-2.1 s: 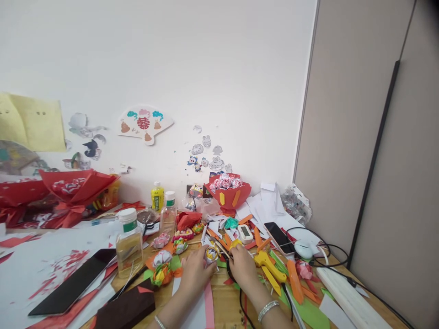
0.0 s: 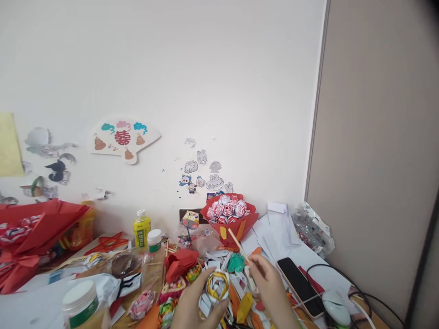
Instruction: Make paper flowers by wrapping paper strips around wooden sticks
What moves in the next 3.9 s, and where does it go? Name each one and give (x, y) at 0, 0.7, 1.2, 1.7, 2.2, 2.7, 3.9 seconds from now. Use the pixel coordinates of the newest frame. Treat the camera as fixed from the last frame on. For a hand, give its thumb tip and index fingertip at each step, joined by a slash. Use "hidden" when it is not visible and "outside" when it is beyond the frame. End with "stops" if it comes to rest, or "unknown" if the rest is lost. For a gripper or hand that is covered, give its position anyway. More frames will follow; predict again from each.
white and yellow paper flower: hidden (216, 269) (219, 269) (220, 266) (227, 269) stops
wooden stick: (241, 250) (248, 244) (243, 253) (234, 256) (241, 254) (239, 257) (231, 258)
right hand: (247, 261)/(245, 266) (246, 259)/(240, 257) (236, 265)/(234, 277) (236, 266)/(233, 276) (243, 270)/(238, 270) (245, 270)/(235, 265) (245, 267)/(239, 259)

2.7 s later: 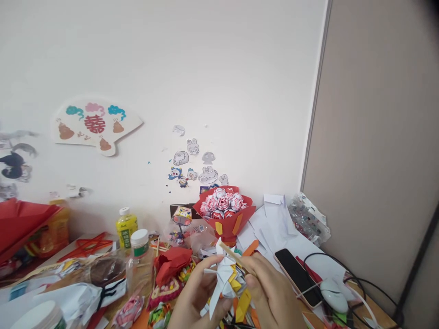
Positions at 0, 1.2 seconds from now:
wooden stick: (239, 260) (230, 261)
left hand: (231, 296)/(223, 260) (219, 280)/(216, 257)
right hand: (247, 275)/(234, 269) (248, 272)/(239, 261)

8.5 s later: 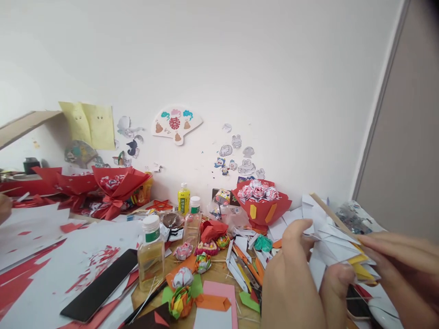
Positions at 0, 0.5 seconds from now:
white and yellow paper flower: (338, 250) (313, 238)
left hand: (341, 260)/(308, 224) (307, 244)/(288, 219)

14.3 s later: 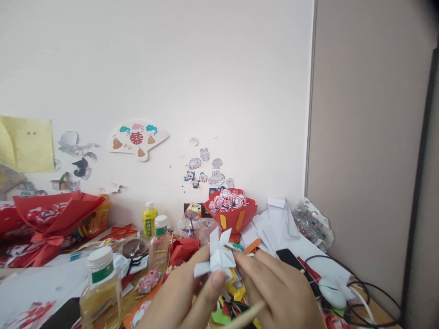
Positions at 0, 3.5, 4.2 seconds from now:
white and yellow paper flower: (221, 259) (228, 294) (226, 293)
wooden stick: (244, 318) outside outside
left hand: (225, 262)/(226, 268) (234, 300)/(226, 315) (228, 294)/(225, 314)
right hand: (246, 268)/(232, 257) (242, 319)/(230, 296) (241, 320)/(230, 296)

